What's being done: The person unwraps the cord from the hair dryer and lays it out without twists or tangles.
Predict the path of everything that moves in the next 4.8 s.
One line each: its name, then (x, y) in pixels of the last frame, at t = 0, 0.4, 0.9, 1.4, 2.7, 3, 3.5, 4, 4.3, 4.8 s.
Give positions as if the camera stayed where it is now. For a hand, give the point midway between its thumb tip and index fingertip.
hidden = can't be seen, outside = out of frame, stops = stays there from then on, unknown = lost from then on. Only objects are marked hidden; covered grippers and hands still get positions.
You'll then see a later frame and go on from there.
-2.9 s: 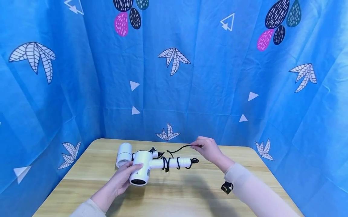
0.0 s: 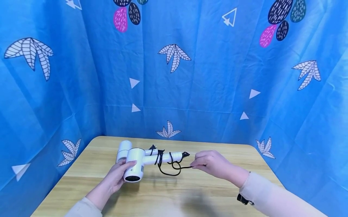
black power cord with plug: (174, 168) (174, 166) (175, 160) (179, 158) (184, 155) (187, 155) (191, 159) (191, 167) (192, 170) (193, 173)
right hand: (190, 168) (190, 164) (194, 153) (200, 141) (214, 126) (216, 129) (220, 138) (222, 148) (223, 154) (225, 160)

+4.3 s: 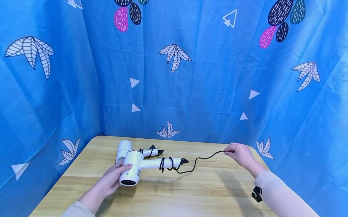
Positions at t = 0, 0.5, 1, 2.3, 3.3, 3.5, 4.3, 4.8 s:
right hand: (223, 154) (225, 160) (228, 169) (228, 177) (228, 178) (227, 177) (222, 174) (214, 172)

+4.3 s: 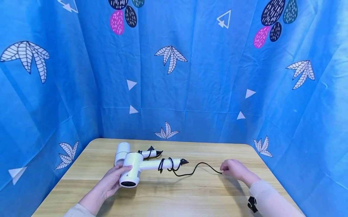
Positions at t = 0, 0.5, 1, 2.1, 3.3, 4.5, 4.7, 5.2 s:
black power cord with plug: (192, 173) (192, 173) (192, 173) (183, 175) (180, 174) (175, 174) (176, 173) (179, 160)
right hand: (220, 173) (212, 172) (203, 171) (181, 172) (173, 176) (173, 176) (174, 174) (178, 162)

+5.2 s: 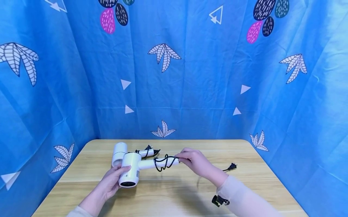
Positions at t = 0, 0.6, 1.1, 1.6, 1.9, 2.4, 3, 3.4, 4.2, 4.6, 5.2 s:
black power cord with plug: (175, 158) (176, 149) (176, 147) (176, 150) (176, 155) (176, 169) (175, 176) (176, 175) (177, 158) (177, 147) (175, 138)
right hand: (174, 160) (175, 150) (176, 149) (176, 152) (177, 158) (177, 171) (178, 177) (179, 174) (181, 158) (180, 148) (183, 139)

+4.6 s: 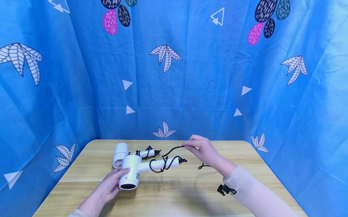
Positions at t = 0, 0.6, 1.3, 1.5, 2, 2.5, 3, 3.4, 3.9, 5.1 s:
black power cord with plug: (178, 147) (176, 139) (178, 135) (179, 136) (180, 146) (184, 161) (185, 169) (187, 173) (187, 172) (188, 168)
right hand: (181, 148) (184, 140) (187, 137) (188, 139) (188, 149) (190, 163) (195, 171) (198, 175) (200, 176) (199, 171)

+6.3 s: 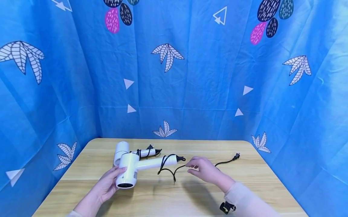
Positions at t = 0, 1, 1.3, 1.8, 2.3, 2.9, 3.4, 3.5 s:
black power cord with plug: (184, 166) (184, 166) (192, 160) (190, 159) (185, 158) (183, 160) (185, 156) (185, 156)
right hand: (184, 170) (169, 173) (167, 174) (168, 174) (172, 171) (181, 160) (184, 155) (184, 155)

